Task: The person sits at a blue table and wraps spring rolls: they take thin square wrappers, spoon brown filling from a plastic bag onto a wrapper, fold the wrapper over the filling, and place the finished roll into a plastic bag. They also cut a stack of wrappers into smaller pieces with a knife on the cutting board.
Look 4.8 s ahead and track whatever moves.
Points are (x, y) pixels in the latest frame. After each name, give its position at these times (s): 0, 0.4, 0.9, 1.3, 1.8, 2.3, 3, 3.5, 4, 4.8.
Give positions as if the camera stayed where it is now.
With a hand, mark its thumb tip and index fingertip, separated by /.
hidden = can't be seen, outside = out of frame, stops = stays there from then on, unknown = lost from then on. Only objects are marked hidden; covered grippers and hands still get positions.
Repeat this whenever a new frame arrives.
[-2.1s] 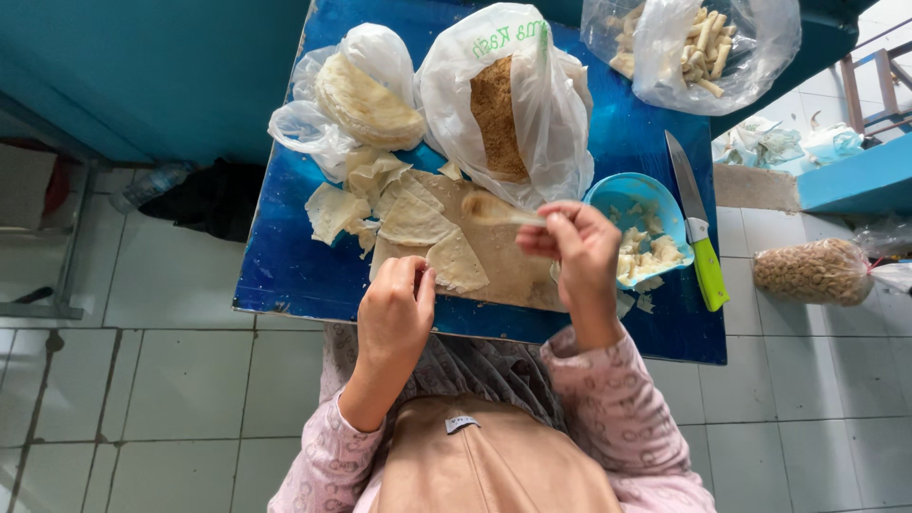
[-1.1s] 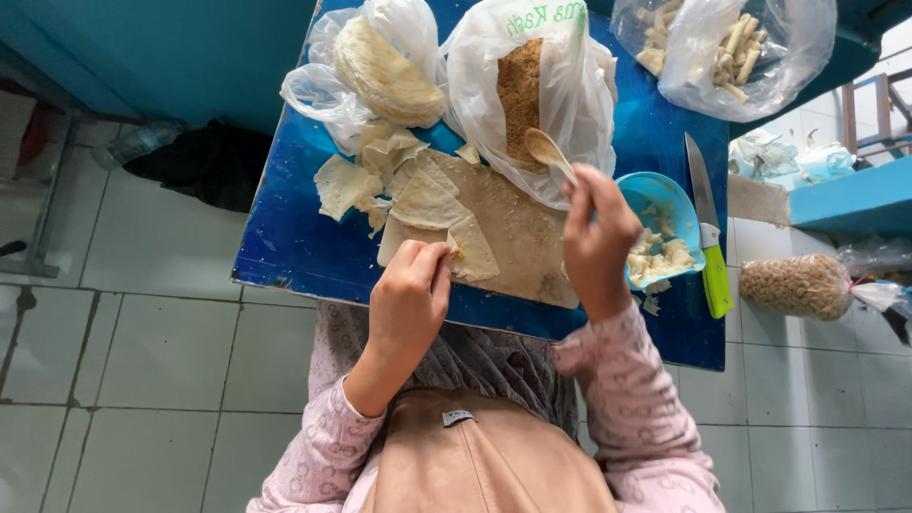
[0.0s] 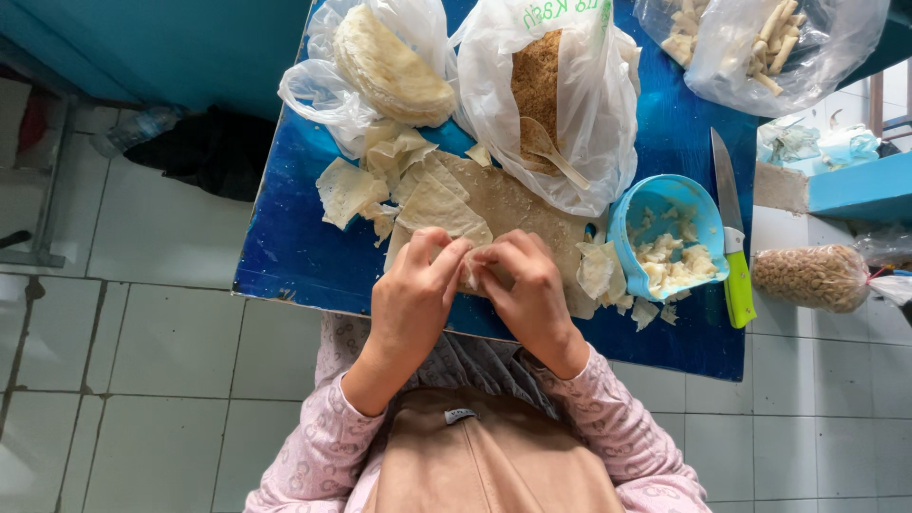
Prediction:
thin spring roll wrapper: (470, 268) (467, 277) (473, 254) (476, 263) (474, 262) (477, 275) (474, 261) (715, 154) hidden hidden
thin spring roll wrapper: (440, 212) (440, 212) (440, 212) (440, 212) (440, 212) (440, 212) (440, 212) (440, 212) (440, 212) (486, 239)
left hand: (459, 267)/(463, 245) (445, 284)/(456, 256) (466, 255)/(459, 243) (463, 274)/(457, 265) (462, 281)/(462, 270) (462, 295)/(467, 275) (446, 280)/(461, 232) (389, 231)/(386, 190) (408, 180)/(404, 173) (457, 237)/(440, 230)
right hand: (478, 269)/(480, 256) (479, 279)/(480, 266) (476, 259)/(483, 253) (479, 271)/(483, 265) (480, 281)/(481, 267) (486, 295)/(484, 283) (498, 283)/(491, 244) (717, 186)/(725, 176) (515, 224)/(507, 210) (552, 158)/(567, 148)

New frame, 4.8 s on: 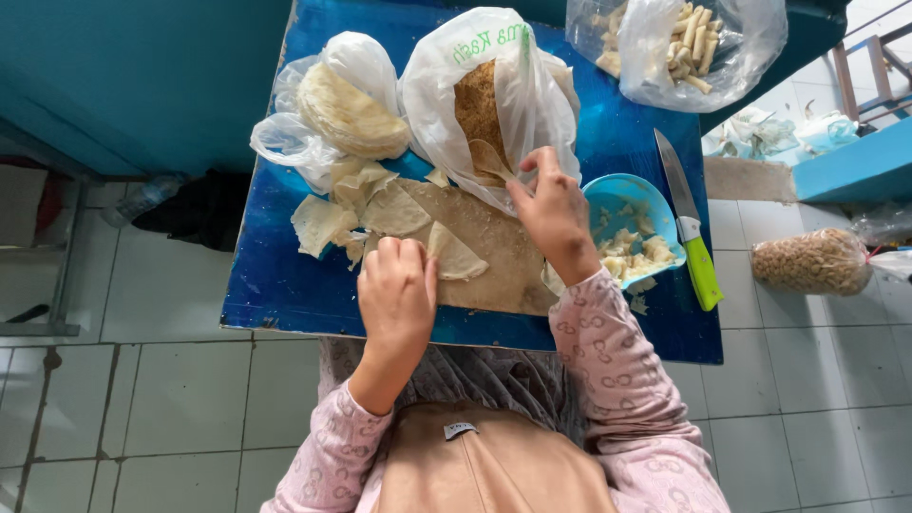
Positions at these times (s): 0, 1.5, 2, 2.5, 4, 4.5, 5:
translucent plastic spoon: (494, 164) (455, 264) (513, 154) (508, 152) (479, 158) stops
left hand: (435, 260)/(418, 255) (430, 260)/(419, 233) (432, 261)/(421, 231) (430, 263)/(419, 234) (444, 257)/(435, 238) (445, 263)/(437, 256) (441, 267)/(442, 253)
right hand: (514, 177)/(527, 166) (499, 303)/(490, 284) (539, 160)/(537, 155) (543, 147)/(539, 150) (500, 220)/(502, 204) (478, 246)/(477, 235) (451, 259)/(455, 249)

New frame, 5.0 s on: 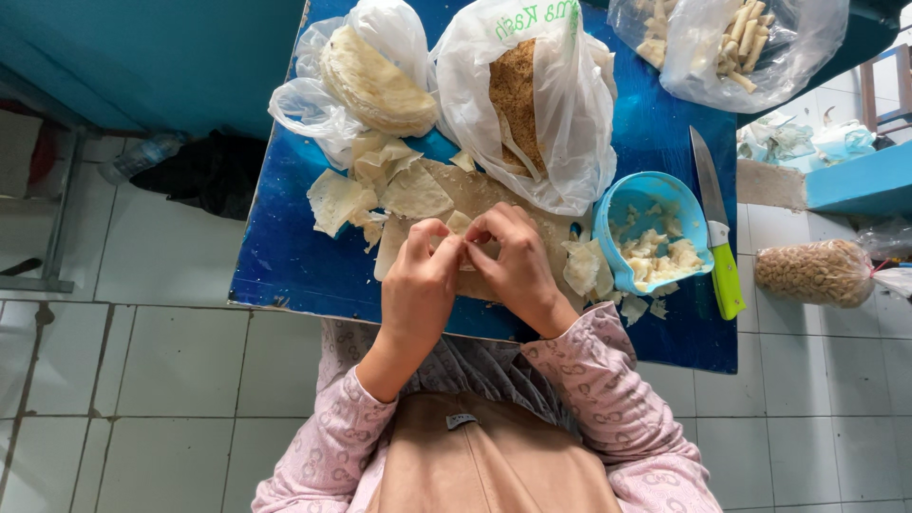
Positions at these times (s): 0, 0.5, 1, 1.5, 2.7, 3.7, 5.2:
thin spring roll wrapper: (463, 237) (463, 235) (466, 236) (455, 237) (459, 244) (667, 131) hidden
thin spring roll wrapper: (415, 192) (415, 192) (415, 192) (415, 192) (415, 192) (415, 192) (454, 209)
left hand: (457, 252)/(459, 238) (449, 271)/(451, 250) (459, 253)/(454, 246) (446, 237)/(443, 230) (439, 271)/(450, 243) (374, 218)/(343, 179) (418, 218)/(405, 206)
right hand: (467, 245)/(472, 235) (475, 252)/(478, 247) (473, 247)/(481, 244) (464, 248)/(467, 240) (467, 259)/(466, 250) (666, 169)/(692, 154) (503, 231)/(490, 211)

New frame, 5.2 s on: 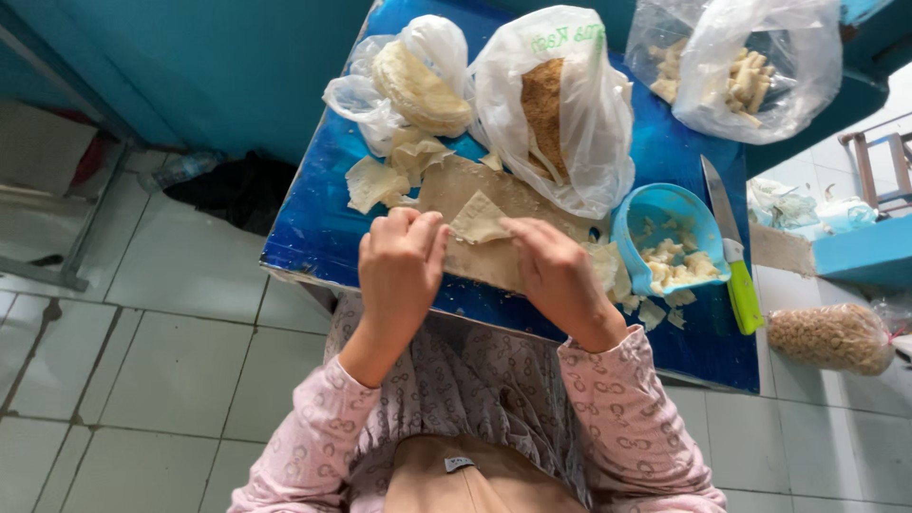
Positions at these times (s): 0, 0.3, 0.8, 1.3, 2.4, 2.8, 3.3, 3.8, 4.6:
translucent plastic spoon: (542, 157) (538, 153) (534, 132) (531, 135) (499, 220) (490, 226) (548, 150) stops
left hand: (444, 229)/(432, 216) (458, 223)/(447, 218) (453, 222)/(441, 215) (452, 223)/(443, 198) (448, 221)/(441, 220) (454, 219)/(449, 218) (470, 227)/(463, 225) (471, 232)/(462, 231) (472, 232)/(470, 229)
right hand: (524, 243)/(513, 223) (560, 156)/(567, 161) (551, 159)/(557, 155) (554, 125)/(542, 122) (550, 226)/(537, 220) (531, 255)/(525, 245) (566, 170)/(568, 153) (508, 213)/(503, 209) (489, 245)/(484, 234)

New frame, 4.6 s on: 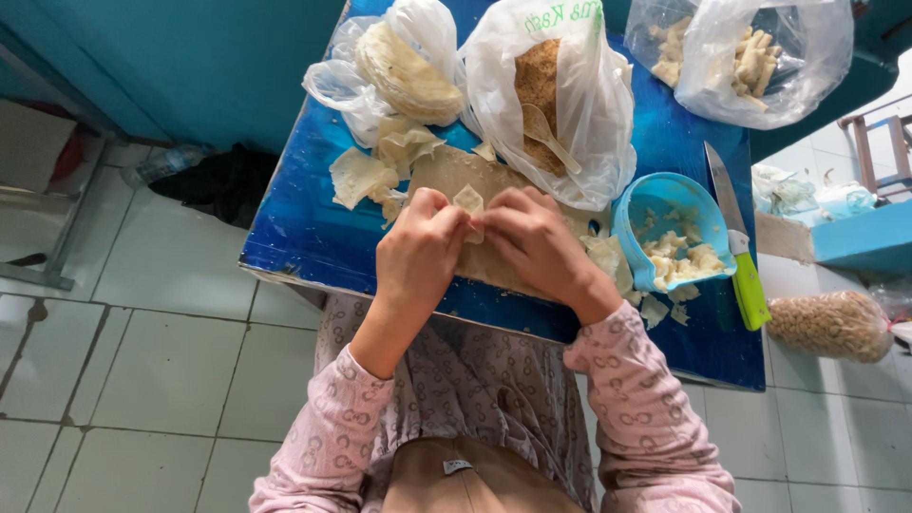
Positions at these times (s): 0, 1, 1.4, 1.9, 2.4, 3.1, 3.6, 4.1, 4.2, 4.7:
thin spring roll wrapper: (469, 211) (476, 209) (469, 216) (465, 222) (461, 231) (455, 224) (462, 225) (466, 194) (536, 145) hidden
left hand: (466, 224)/(464, 221) (467, 213)/(461, 204) (449, 243)/(455, 231) (454, 220)/(447, 218) (440, 247)/(441, 242) (447, 240)/(448, 214) (452, 256)/(449, 214) (422, 240)/(410, 185) (424, 244)/(411, 188) (326, 201)/(312, 185)
right hand: (484, 237)/(478, 226) (480, 227)/(480, 219) (473, 243)/(473, 234) (474, 234)/(474, 227) (469, 255)/(467, 242) (464, 242)/(458, 230) (477, 244)/(471, 211) (473, 205)/(476, 192) (558, 174)/(571, 156) (751, 38)/(753, 32)

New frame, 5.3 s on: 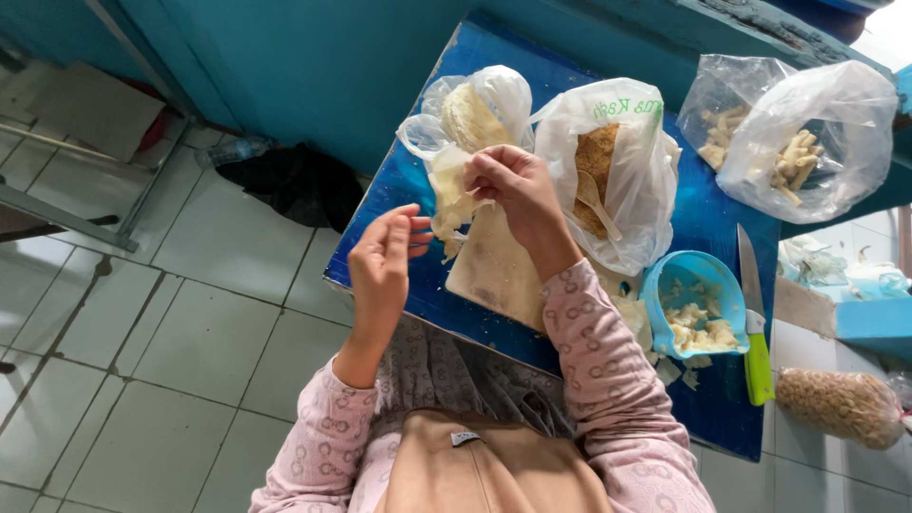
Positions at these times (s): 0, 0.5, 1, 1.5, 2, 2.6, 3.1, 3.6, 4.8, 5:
square wrapper piece: (450, 185) (497, 248) (532, 264) stops
square wrapper piece: hidden hidden hidden (435, 211) (512, 265) (526, 303) (522, 306) (522, 299) (520, 285) (520, 285)
left hand: (401, 218)/(415, 207) (478, 234)/(493, 209) (518, 258)/(526, 219) (439, 212)/(431, 203) (510, 262)/(516, 255) (521, 319)/(517, 291) (501, 303)/(495, 304) (502, 291)/(494, 292) (483, 265)/(482, 249) (495, 265)/(494, 255)
right hand: (469, 156)/(462, 159) (522, 254)/(522, 235) (533, 272)/(541, 263) (535, 263)/(547, 243) (526, 274)/(524, 258) (540, 300)/(540, 298) (533, 301)/(536, 299) (536, 295)/(540, 294) (661, 382)/(673, 370) (647, 364)/(637, 335)

